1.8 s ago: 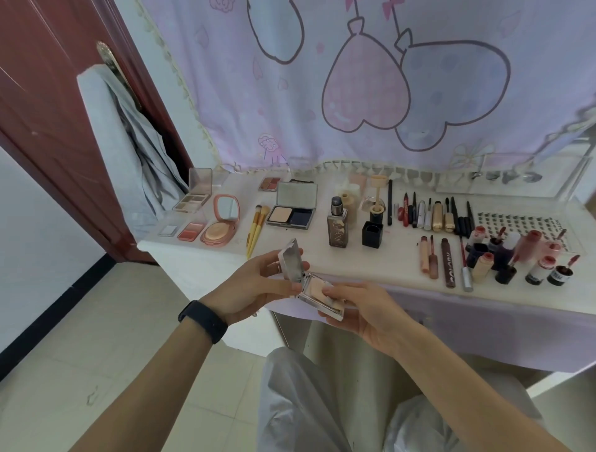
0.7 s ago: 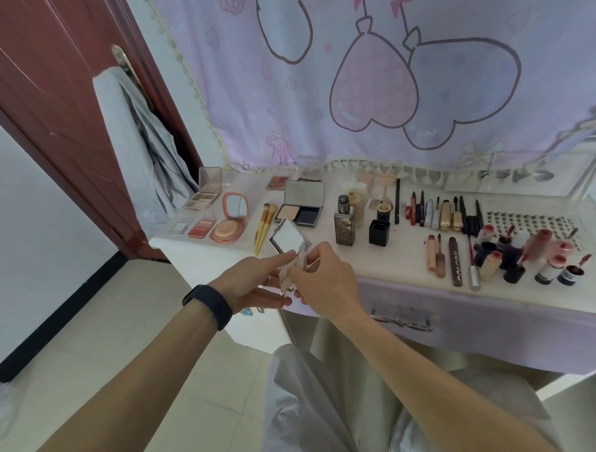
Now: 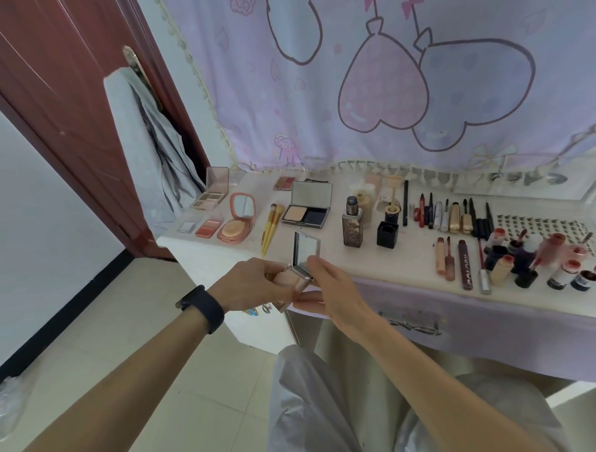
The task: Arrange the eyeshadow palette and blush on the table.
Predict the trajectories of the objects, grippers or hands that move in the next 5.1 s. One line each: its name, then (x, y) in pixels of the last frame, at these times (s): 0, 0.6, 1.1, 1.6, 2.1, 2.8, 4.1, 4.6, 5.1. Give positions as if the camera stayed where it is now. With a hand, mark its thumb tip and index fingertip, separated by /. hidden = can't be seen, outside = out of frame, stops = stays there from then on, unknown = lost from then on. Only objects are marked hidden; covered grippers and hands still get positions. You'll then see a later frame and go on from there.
silver mirrored blush compact: (300, 266) (303, 265) (297, 257) (253, 205) (239, 146) (266, 168) (265, 173) stops
clear-lidded white eyeshadow palette: (237, 176) (237, 176) (237, 176) (237, 176) hidden hidden hidden hidden (252, 128)
left hand: (299, 293)/(299, 278) (297, 280)/(289, 260) (300, 287)/(290, 260) (258, 227)/(245, 222) (250, 160)/(232, 163) (272, 183)/(255, 179) (255, 170)/(238, 173) (250, 159)/(223, 152) (259, 134)/(241, 129)
right hand: (305, 260)/(297, 260) (313, 256)/(298, 266) (309, 250)/(290, 256) (293, 245)/(289, 237) (290, 250)/(294, 243) (292, 255)/(293, 235) (291, 255)/(293, 236) (291, 256)/(293, 236) (289, 250)/(290, 235)

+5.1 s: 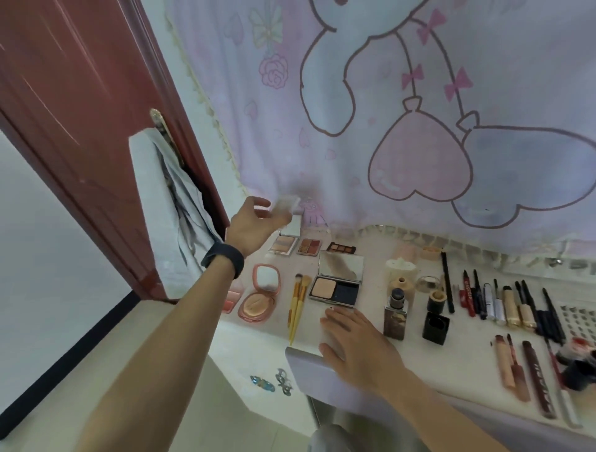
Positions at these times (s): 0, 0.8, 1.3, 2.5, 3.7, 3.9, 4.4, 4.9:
clear-lidded white eyeshadow palette: (284, 207) (414, 382) (467, 408) (442, 425) (367, 381) (335, 372) (251, 295) (244, 229)
left hand: (291, 212)/(271, 204) (439, 428)/(405, 350) (488, 443)/(463, 394) (460, 430)/(432, 398) (357, 356)/(347, 364) (359, 379)/(316, 341) (277, 310)/(238, 269) (263, 235)/(232, 214)
right hand: (323, 342)/(320, 317) (441, 388)/(427, 370) (489, 437)/(468, 383) outside/(444, 392) (398, 404)/(385, 387) (358, 406)/(349, 388) (317, 356)/(314, 323) (315, 352)/(312, 328)

